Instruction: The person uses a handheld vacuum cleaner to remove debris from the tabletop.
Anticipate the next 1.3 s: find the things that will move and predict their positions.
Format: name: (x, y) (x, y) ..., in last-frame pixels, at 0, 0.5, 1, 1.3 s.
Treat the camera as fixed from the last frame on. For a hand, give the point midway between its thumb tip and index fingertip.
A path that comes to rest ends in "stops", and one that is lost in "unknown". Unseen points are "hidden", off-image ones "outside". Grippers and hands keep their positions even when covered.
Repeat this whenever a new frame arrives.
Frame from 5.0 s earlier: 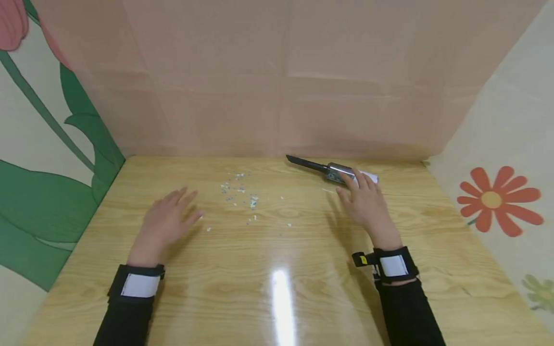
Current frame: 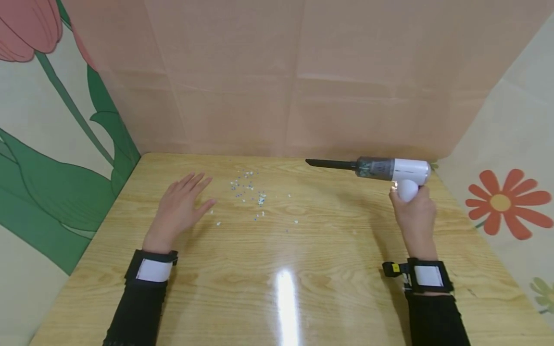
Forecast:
white handheld vacuum cleaner with black nozzle: hidden (380, 170) (351, 172) (343, 169)

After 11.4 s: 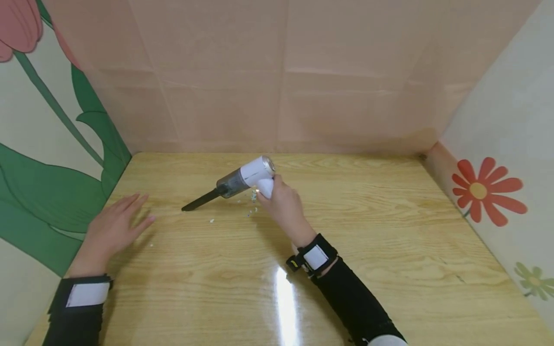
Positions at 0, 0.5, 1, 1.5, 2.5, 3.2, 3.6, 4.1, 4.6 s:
white handheld vacuum cleaner with black nozzle: (237, 181) (236, 186) (258, 188) (267, 190) (303, 177) (312, 173) (312, 173) (309, 175) (301, 178)
left hand: (165, 207) (166, 209) (179, 211) (188, 212) (203, 203) (211, 200) unknown
right hand: (280, 186) (280, 190) (299, 194) (311, 197) (345, 186) (355, 183) (353, 184) (350, 186) (343, 188)

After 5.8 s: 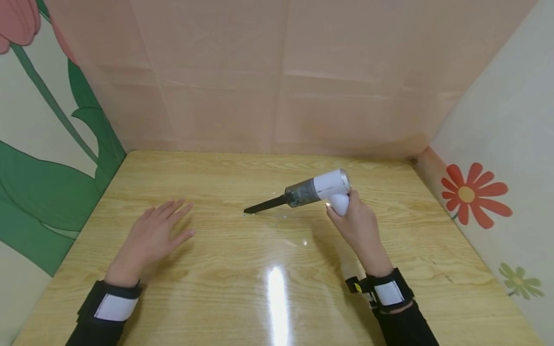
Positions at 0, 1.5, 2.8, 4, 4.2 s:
white handheld vacuum cleaner with black nozzle: (308, 191) (310, 193) (354, 204) (350, 192) (345, 185)
left hand: (206, 217) (215, 218) (222, 222) (223, 211) (225, 205)
right hand: (352, 200) (356, 201) (400, 219) (394, 207) (387, 200)

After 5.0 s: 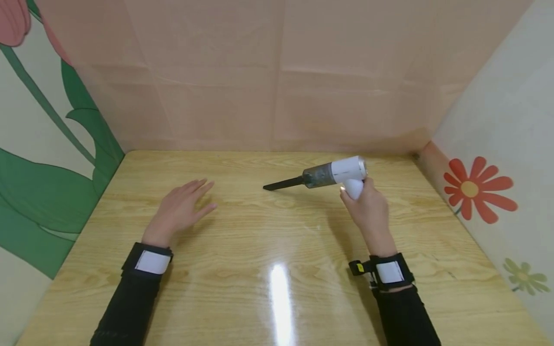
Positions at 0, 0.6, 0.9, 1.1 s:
white handheld vacuum cleaner with black nozzle: hidden (315, 170) (327, 167) (330, 166)

